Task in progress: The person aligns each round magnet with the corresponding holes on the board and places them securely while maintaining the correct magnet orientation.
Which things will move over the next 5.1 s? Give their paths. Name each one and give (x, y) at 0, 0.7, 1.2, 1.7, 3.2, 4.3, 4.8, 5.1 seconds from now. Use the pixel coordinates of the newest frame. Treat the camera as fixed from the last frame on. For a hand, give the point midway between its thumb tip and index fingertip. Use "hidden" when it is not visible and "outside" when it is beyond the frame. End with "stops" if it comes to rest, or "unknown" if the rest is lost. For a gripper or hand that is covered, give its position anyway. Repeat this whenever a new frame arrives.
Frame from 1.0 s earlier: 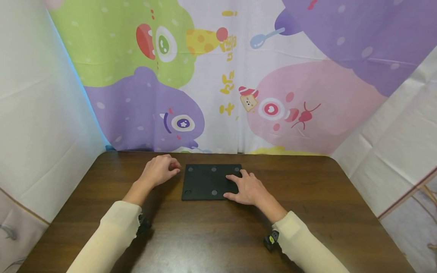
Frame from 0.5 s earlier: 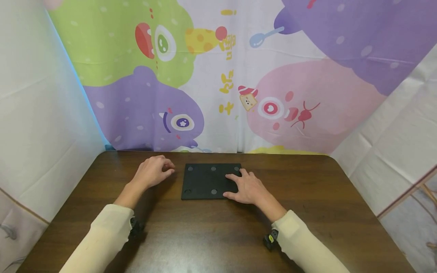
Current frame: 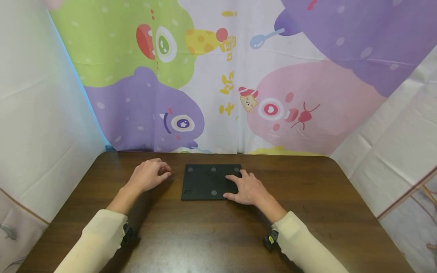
left hand: (170, 171) (164, 174) (159, 175) (158, 179) (157, 186) (157, 186) (157, 184) (159, 184)

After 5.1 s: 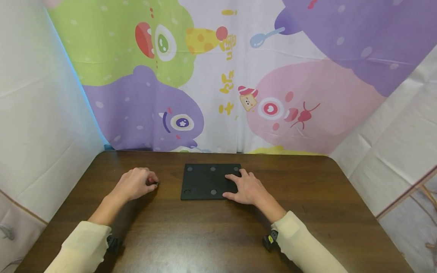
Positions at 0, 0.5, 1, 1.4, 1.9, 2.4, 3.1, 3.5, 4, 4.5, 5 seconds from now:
small dark round magnet: (157, 184) (160, 184) (165, 184) (168, 184) (173, 184) (178, 185) (185, 188) (187, 189) (187, 190) (188, 192) hidden
left hand: (158, 183) (162, 184) (167, 184) (169, 183) (174, 184) (179, 184) (186, 186) (188, 188) stops

